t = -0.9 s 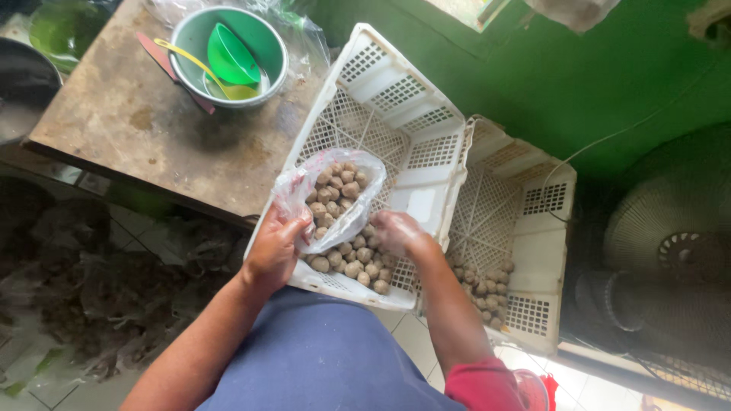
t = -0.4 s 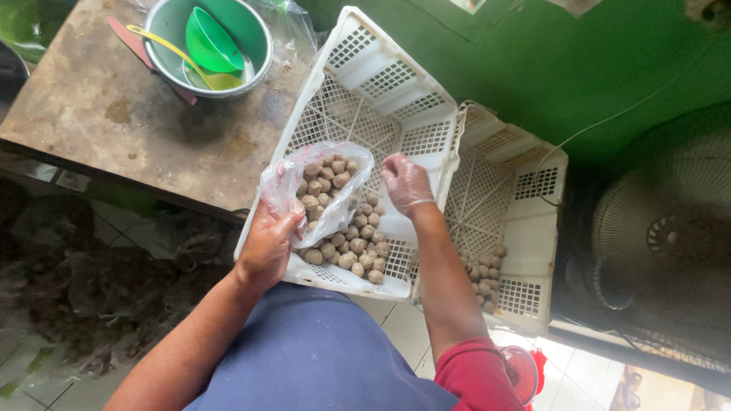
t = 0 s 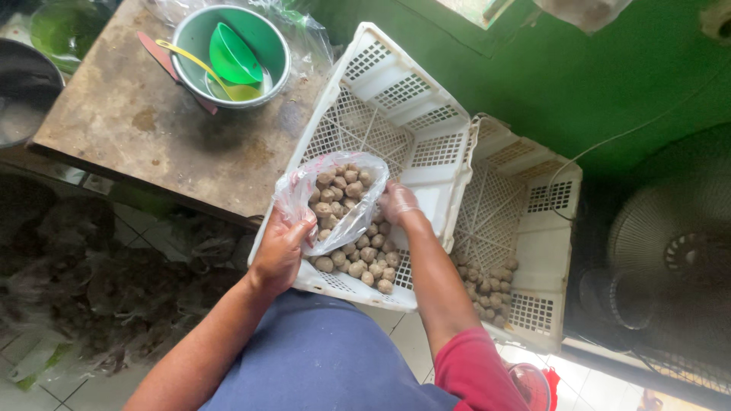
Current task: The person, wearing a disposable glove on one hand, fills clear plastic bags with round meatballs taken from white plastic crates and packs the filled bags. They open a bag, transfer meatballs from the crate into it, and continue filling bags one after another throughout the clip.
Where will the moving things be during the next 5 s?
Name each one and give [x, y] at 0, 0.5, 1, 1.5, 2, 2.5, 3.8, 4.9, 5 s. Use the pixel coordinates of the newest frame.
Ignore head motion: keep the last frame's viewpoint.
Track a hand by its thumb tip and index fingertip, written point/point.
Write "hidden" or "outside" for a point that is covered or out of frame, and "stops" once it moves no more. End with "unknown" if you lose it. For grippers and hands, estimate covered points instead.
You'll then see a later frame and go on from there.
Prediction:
clear plastic bag of meatballs: [333, 201] [333, 201] [336, 198] [337, 196] [341, 197] [335, 199] [319, 229] [324, 208] [325, 212]
left hand: [313, 220]/[301, 181] [313, 222]/[301, 184] [317, 217]/[310, 186] [324, 215]/[320, 185] [321, 216]/[317, 178] [317, 213]/[315, 177] [298, 191]/[308, 177] [306, 152]/[317, 160] [312, 156]/[324, 162]
right hand: [384, 194]/[383, 185] [385, 190]/[384, 180] [386, 211]/[380, 207] [380, 178]/[382, 168] [341, 233]/[344, 223] [364, 163]/[368, 150] [338, 228]/[330, 197] [304, 239]/[294, 198] [329, 241]/[319, 200]

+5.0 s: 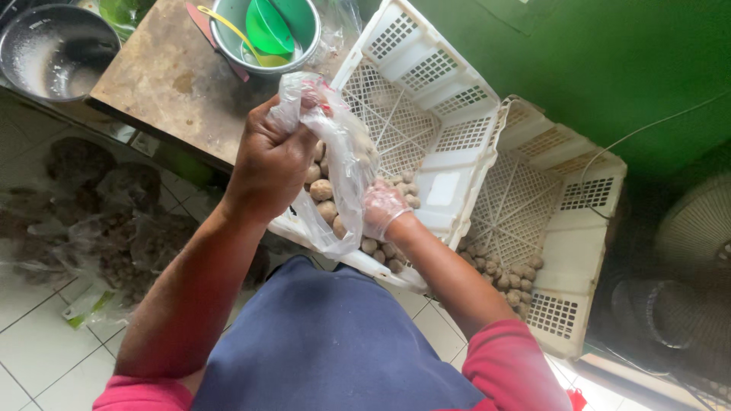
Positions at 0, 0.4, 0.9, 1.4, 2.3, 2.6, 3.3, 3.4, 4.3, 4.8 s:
clear plastic bag of meatballs: [331, 167] [354, 189] [357, 198] [354, 203] [362, 207] [353, 208] stops
round meatball: hidden hidden hidden [440, 185] [436, 185] [374, 215] hidden hidden hidden hidden
left hand: [322, 107]/[334, 116] [357, 150]/[369, 140] [341, 184]/[337, 165] [328, 191]/[335, 171] [337, 198]/[351, 181] [330, 190]/[343, 177] [314, 184]/[332, 181] [313, 184]/[333, 180] [311, 176]/[324, 176] [324, 178]/[340, 174]
right hand: [347, 217]/[340, 176] [395, 219]/[395, 200] [404, 213]/[394, 196] [418, 184]/[423, 175] [427, 182]/[431, 173] [393, 219]/[392, 199] [419, 195]/[416, 188] [409, 195]/[403, 190] [417, 186]/[412, 172] [399, 206]/[396, 201]

